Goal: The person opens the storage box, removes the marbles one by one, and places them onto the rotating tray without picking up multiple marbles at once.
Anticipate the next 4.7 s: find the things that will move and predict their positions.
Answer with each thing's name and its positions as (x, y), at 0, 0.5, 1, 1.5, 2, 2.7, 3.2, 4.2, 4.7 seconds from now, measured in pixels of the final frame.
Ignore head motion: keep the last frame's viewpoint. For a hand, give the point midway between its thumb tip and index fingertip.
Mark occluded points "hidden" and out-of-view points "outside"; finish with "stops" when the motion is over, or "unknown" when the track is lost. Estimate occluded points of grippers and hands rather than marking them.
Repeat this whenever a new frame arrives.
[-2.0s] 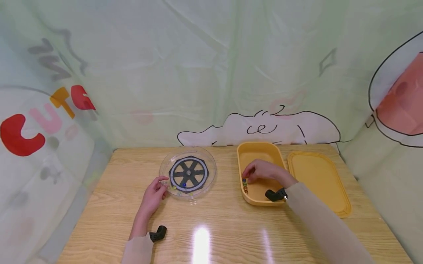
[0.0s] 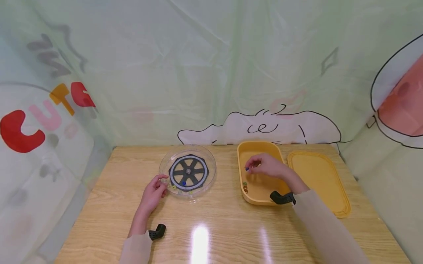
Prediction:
blue marble: (248, 169) (235, 168) (219, 169) (207, 171) (204, 172) (181, 185) stops
right hand: (256, 170) (244, 169) (229, 170) (217, 169) (213, 169) (214, 171) (226, 165) (255, 167) (253, 178)

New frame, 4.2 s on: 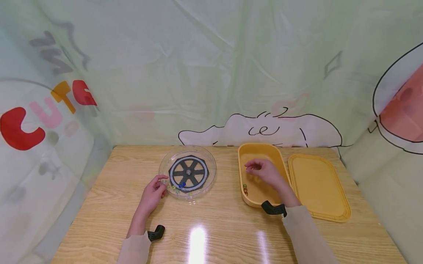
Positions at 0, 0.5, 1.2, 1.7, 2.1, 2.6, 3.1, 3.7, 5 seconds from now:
green marble: (245, 186) (245, 186) (245, 184) (245, 185) (245, 182) (244, 178) (241, 176) (235, 174) (212, 173)
right hand: (255, 169) (254, 180) (254, 185) (254, 186) (254, 182) (254, 179) (251, 177) (244, 176) (222, 174)

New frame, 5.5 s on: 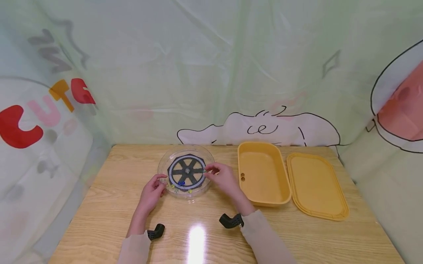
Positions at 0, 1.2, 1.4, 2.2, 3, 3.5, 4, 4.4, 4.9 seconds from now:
green marble: (204, 174) (192, 191) stops
right hand: (214, 171) (230, 162) (240, 159) (254, 160) (253, 175) (253, 176) (252, 176) (252, 175) (253, 169)

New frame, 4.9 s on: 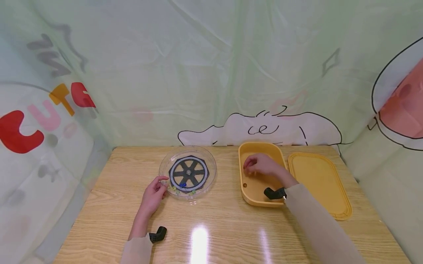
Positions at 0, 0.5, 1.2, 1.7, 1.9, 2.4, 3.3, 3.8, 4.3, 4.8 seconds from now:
amber marble: (245, 169) (246, 162) (228, 162) (212, 168) (208, 169) (204, 172) (189, 184) stops
right hand: (255, 169) (255, 163) (238, 163) (222, 168) (218, 170) (213, 173) (221, 167) (238, 162) (253, 161) (254, 169)

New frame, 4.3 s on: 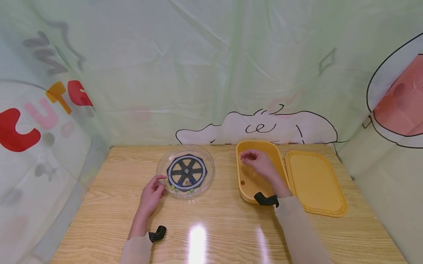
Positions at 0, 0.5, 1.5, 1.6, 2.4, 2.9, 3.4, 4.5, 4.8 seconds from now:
reddish-brown marble: (243, 183) (243, 183) (244, 181) (244, 181) (244, 173) (237, 162) (222, 162) (201, 176) (191, 181)
right hand: (251, 159) (252, 167) (252, 182) (252, 182) (253, 173) (247, 163) (232, 164) (210, 177) (209, 178)

